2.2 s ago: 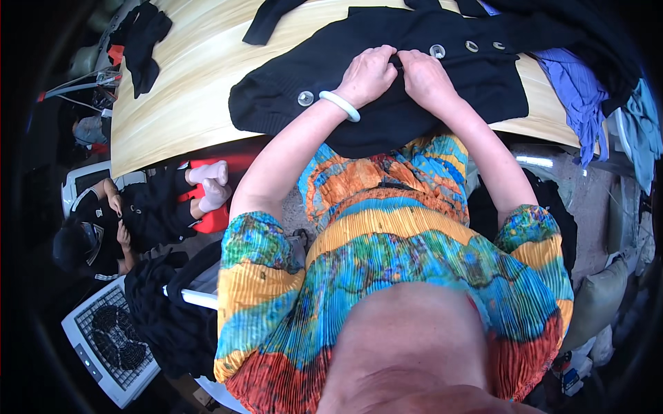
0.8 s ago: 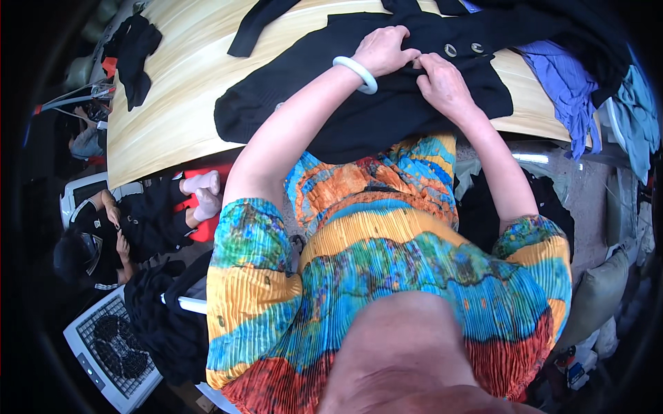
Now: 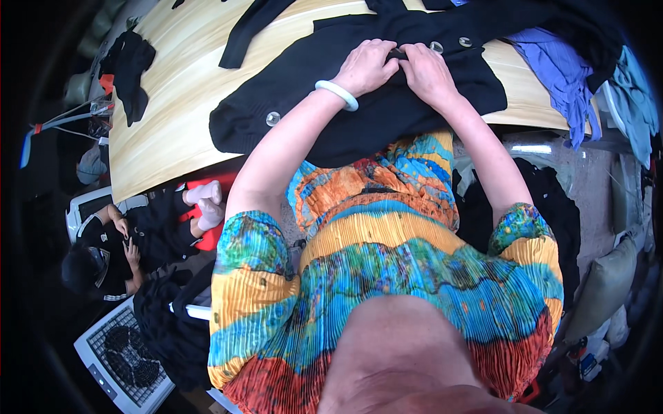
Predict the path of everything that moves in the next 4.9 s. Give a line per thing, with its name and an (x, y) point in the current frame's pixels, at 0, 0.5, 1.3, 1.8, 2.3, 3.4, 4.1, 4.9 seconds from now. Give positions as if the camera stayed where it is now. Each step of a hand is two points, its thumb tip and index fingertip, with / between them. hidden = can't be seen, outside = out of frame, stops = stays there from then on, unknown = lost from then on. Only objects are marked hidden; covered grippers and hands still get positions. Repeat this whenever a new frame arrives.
black buttoned cardigan: (373, 101) (354, 107) (353, 102) (362, 100) (368, 103) (367, 99) (370, 105) (367, 98)
left hand: (394, 61)/(393, 46) (356, 62)/(361, 51) (359, 70)/(359, 52) (409, 49)/(396, 39) (413, 43)/(407, 39) (410, 54)/(405, 50) (405, 55)/(409, 47) (411, 61)/(411, 46)
right hand: (403, 61)/(406, 52) (371, 68)/(375, 60) (384, 72)/(388, 58) (425, 75)/(420, 68) (423, 68)/(416, 58) (418, 65)/(422, 55) (420, 66)/(424, 61) (445, 71)/(447, 63)

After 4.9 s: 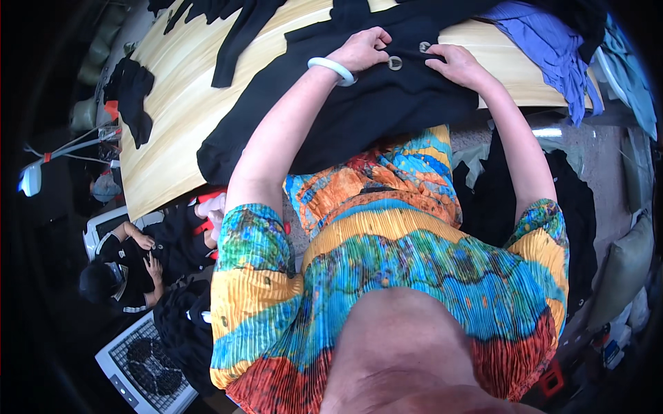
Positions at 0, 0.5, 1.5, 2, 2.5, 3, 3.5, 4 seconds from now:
black buttoned cardigan: (352, 99) (366, 98) (379, 98) (369, 100) (367, 98) (323, 111) (345, 95) (427, 116)
left hand: (390, 57)/(389, 42) (427, 49)/(414, 36) (425, 50)/(424, 38) (421, 48)/(428, 37) (428, 55)/(431, 38) (275, 155)/(239, 117) (248, 148)/(242, 141) (308, 95)/(305, 77)
right hand: (427, 62)/(429, 53) (438, 62)/(430, 53) (428, 55)/(430, 54) (437, 59)/(433, 51) (437, 57)/(433, 58) (476, 57)/(477, 52) (317, 148)/(285, 93) (316, 157)/(369, 58)

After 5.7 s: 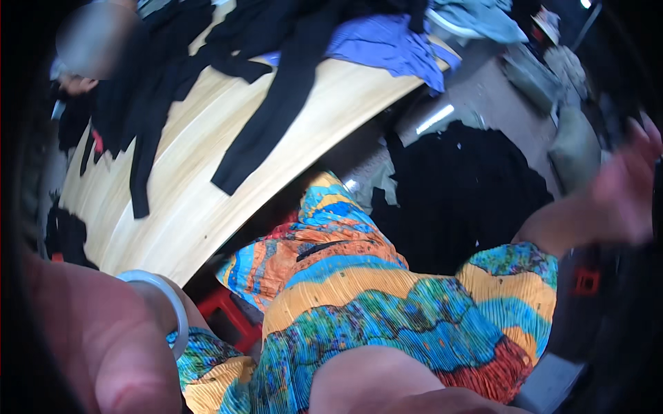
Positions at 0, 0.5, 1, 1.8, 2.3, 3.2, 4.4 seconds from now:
left hand: (135, 325)/(57, 253) (115, 344)/(59, 320) (133, 325)/(74, 305) (160, 293)/(90, 266) (209, 198)/(145, 134) (205, 217)/(106, 177) outside

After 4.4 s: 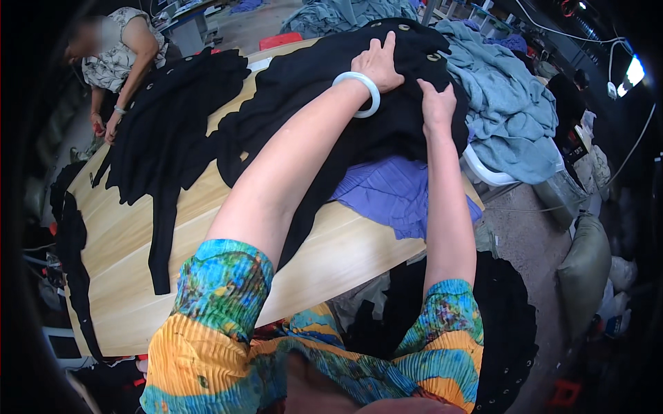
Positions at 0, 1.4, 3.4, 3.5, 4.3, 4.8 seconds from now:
black buttoned cardigan: (347, 93) (284, 117) (212, 269) (209, 272) (205, 264) (192, 288)
left hand: (399, 77)/(389, 35) (215, 121)/(267, 117) (167, 332)/(165, 323) (170, 329)/(173, 325) (108, 274)/(115, 270) (131, 307)/(139, 309)
right hand: (419, 78)/(440, 73) (297, 97)/(298, 93) (295, 256)/(295, 245) (261, 278)/(260, 266) (192, 341)/(174, 341) (167, 351)/(159, 348)

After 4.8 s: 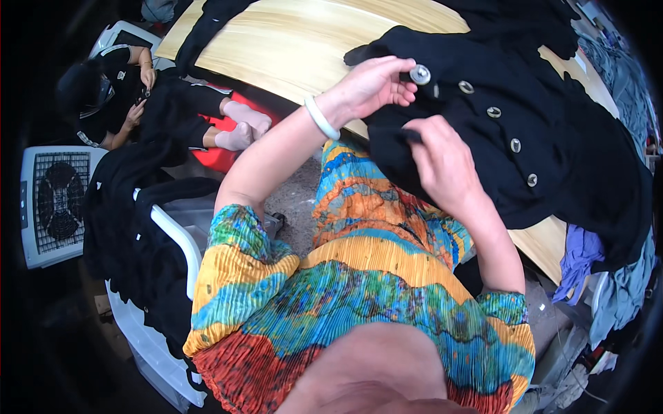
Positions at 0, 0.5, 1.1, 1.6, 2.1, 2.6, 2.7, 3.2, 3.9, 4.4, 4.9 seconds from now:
black buttoned cardigan: (482, 129) (477, 130) (479, 128) (476, 129) (470, 126) (472, 120) (468, 116) (476, 116) (462, 131) (462, 126) (491, 118)
left hand: (409, 60)/(412, 72) (428, 98)/(419, 103) (418, 128)/(411, 113) (410, 126)/(406, 116) (402, 113)/(401, 106) (397, 73)/(402, 71) (373, 27)/(389, 29) (348, 22)/(363, 21) unknown
right hand: (419, 144)/(413, 131) (442, 112)/(447, 98) (423, 120)/(425, 109) (430, 126)/(429, 115) (424, 115)/(416, 111) (414, 95)/(414, 98) (431, 107)/(430, 107) (577, 190)/(580, 176) (485, 219)/(499, 205) (548, 137)/(550, 145) (645, 180)/(638, 175)

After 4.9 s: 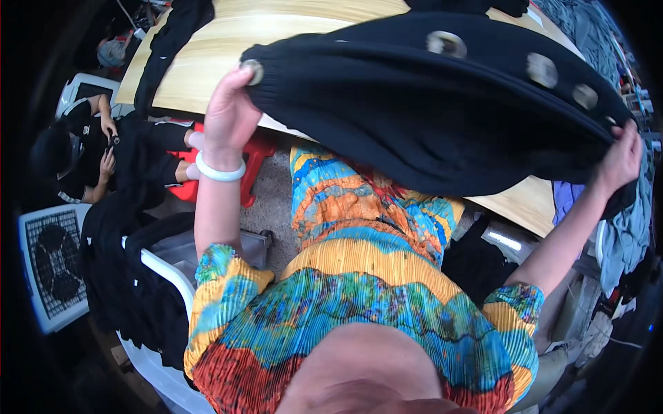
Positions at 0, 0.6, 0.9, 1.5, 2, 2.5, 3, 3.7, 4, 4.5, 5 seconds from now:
black buttoned cardigan: (435, 93) (427, 118) stops
left hand: (250, 71)/(268, 57) (339, 123)/(337, 129) (376, 112)/(370, 100) (387, 107)/(381, 103) (390, 123)/(379, 111) (393, 114)/(388, 111) (388, 128)/(388, 117) (385, 120)/(392, 109) (383, 119)/(390, 103) (432, 118)/(424, 97) (431, 113)/(426, 99)
right hand: (624, 120)/(616, 116) (414, 126)/(415, 109) (398, 145)/(399, 138) (407, 138)/(402, 129) (406, 137)/(402, 128) (402, 129)/(404, 114) (396, 129)/(404, 127) (403, 126)/(404, 122) (427, 134)/(433, 127) (443, 141)/(441, 132) (438, 131)/(437, 121)

